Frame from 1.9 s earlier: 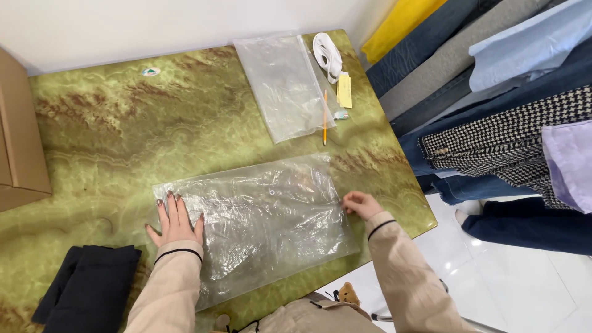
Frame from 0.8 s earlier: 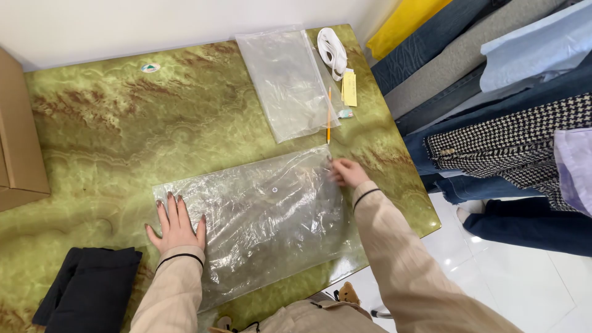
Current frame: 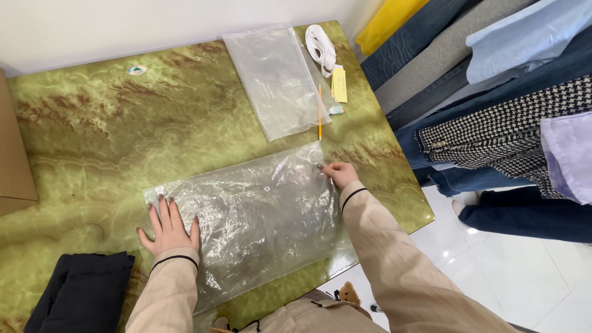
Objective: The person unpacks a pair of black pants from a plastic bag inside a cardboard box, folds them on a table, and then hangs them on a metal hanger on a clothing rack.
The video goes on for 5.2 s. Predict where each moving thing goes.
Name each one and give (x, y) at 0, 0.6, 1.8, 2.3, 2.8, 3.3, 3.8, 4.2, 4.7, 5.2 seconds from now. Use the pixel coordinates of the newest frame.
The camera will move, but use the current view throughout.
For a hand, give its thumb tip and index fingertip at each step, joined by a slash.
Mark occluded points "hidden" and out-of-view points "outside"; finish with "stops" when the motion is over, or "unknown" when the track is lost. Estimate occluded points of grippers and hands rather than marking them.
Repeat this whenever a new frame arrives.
clear plastic bag: (251, 222) (248, 223) (253, 221) (249, 222) (211, 233) (203, 244) (211, 240) (217, 231) (290, 137) (284, 88)
left hand: (195, 221)/(172, 200) (195, 221)/(172, 202) (266, 251)/(259, 225) (205, 256)/(180, 236) (175, 264)/(164, 246) (197, 269)/(169, 250) (202, 267)/(176, 249) (203, 254)/(180, 239) (227, 213)/(205, 196) (232, 209)/(210, 192)
right hand: (321, 171)/(324, 174) (289, 184)/(295, 161) (337, 203)/(339, 204) (301, 210)/(305, 212) (190, 274)/(198, 268) (216, 245)/(217, 214) (244, 234)/(255, 210) (255, 225)/(252, 223) (323, 128)/(319, 123) (315, 70)/(316, 73)

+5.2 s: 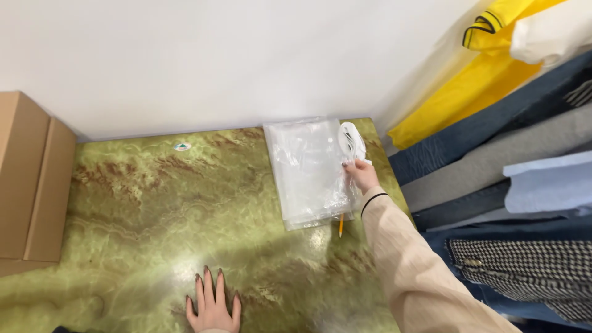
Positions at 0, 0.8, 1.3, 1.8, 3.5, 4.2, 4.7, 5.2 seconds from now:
black long-sleeved garment: (63, 329) (63, 329) outside (198, 308) (167, 327) (173, 324) stops
left hand: (237, 296)/(220, 272) (221, 298)/(207, 279) outside outside outside outside (173, 331)/(152, 305) outside/(149, 327)
right hand: (344, 164)/(345, 166) (295, 212)/(301, 196) (203, 321)/(199, 302) outside/(186, 298) (301, 287)/(306, 280) (325, 272)/(336, 253) (271, 308)/(282, 276) (273, 314)/(274, 290)

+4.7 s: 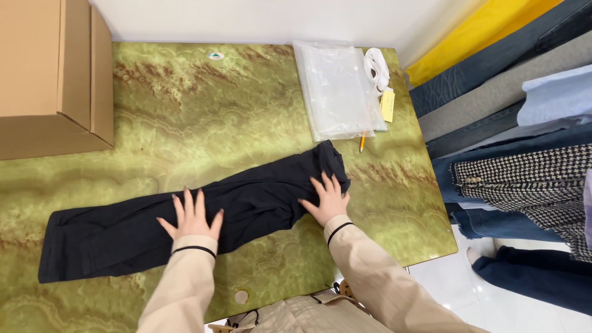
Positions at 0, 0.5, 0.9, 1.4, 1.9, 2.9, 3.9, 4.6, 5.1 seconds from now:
black long-sleeved garment: (211, 215) (211, 216) (215, 216) (213, 218) (213, 224) (221, 223) (238, 201) (242, 185) (235, 183)
left hand: (219, 211)/(199, 192) (207, 225)/(196, 209) (205, 222)/(194, 197) (202, 263)/(196, 253) (205, 269)/(195, 244) (215, 190)/(208, 175) (202, 224)/(180, 199) (186, 177)/(166, 162) (297, 147)/(297, 134)
right hand: (302, 200)/(312, 176) (302, 208)/(304, 188) (286, 205)/(286, 188) (308, 232)/(308, 226) (292, 238)/(296, 226) (214, 209)/(215, 190) (289, 158)/(295, 139) (325, 129)/(333, 116) (336, 171)/(343, 175)

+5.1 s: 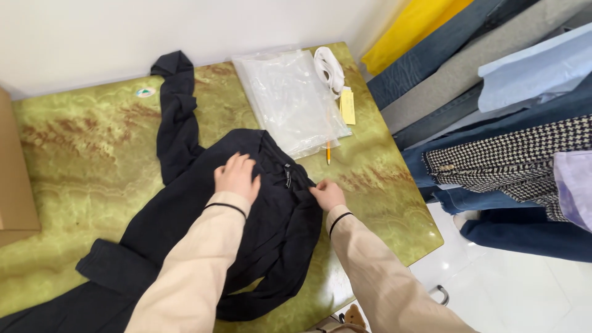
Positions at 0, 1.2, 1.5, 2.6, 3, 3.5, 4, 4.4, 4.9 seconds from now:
black long-sleeved garment: (199, 231) (240, 247) (245, 268) outside outside outside outside outside outside
left hand: (258, 178)/(255, 164) (231, 188)/(227, 194) (216, 218)/(214, 224) outside outside outside outside outside outside
right hand: (307, 190)/(315, 191) (330, 219)/(329, 213) (343, 222)/(344, 218) outside outside outside outside outside outside

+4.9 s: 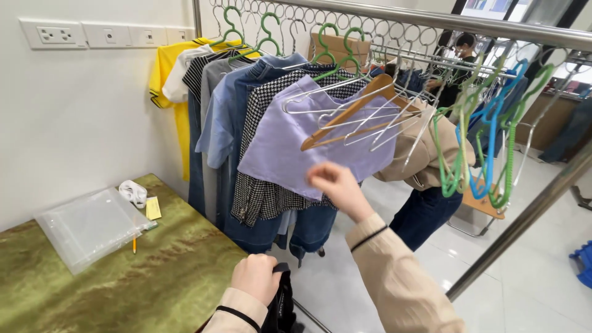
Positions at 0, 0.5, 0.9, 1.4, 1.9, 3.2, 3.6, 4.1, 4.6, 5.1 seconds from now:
black long-sleeved garment: (280, 305) (268, 291) (270, 286) (268, 276) (263, 272) (252, 292) (214, 325) outside outside outside
silver metal hanger: (338, 100) (340, 95) (344, 97) (344, 94) (335, 91) (310, 127) (269, 231) (263, 242) (272, 246) (242, 265)
left hand: (281, 270)/(271, 277) (262, 264)/(252, 271) (264, 260)/(256, 266) (263, 258)/(257, 260) (256, 258)/(251, 262) (242, 251)/(235, 255) (192, 270)/(191, 267) (132, 292)/(128, 294) (118, 300)/(109, 310) (148, 294)/(143, 297)
right hand: (311, 181)/(308, 179) (285, 93)/(292, 99) (286, 106)/(300, 112) (300, 112)/(315, 122) (333, 82)/(329, 90) (281, 110)/(286, 118) (255, 228)/(249, 235) (277, 241)/(265, 248) (285, 241)/(272, 248) (254, 254)/(241, 259)

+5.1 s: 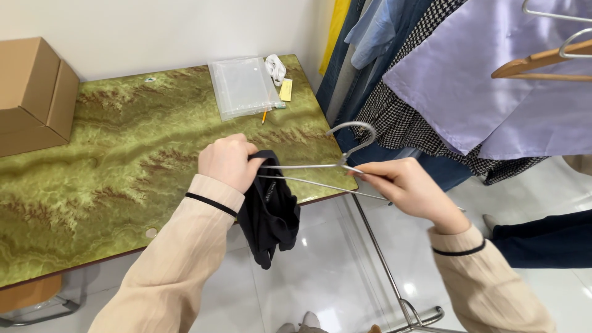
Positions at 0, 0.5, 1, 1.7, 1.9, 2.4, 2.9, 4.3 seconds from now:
black long-sleeved garment: (269, 211) (275, 214) (270, 222) (275, 215) (270, 218) (268, 224) (278, 213) (324, 228)
silver metal hanger: (340, 176) (300, 180) (304, 178) (294, 175) (290, 177) (239, 182) (254, 179) (350, 182)
left hand: (260, 159)/(256, 159) (303, 163)/(300, 165) (293, 183)/(283, 175) (283, 170)/(273, 168) (279, 175)/(270, 173) (226, 186)/(220, 183) (245, 183)/(240, 181) (254, 166)/(247, 154)
right hand: (364, 174)/(349, 172) (309, 183)/(298, 181) (318, 180)/(307, 177) (312, 202)/(313, 186) (302, 198)/(301, 199) (349, 175)/(346, 182) (350, 167)/(349, 175) (396, 208)/(387, 216)

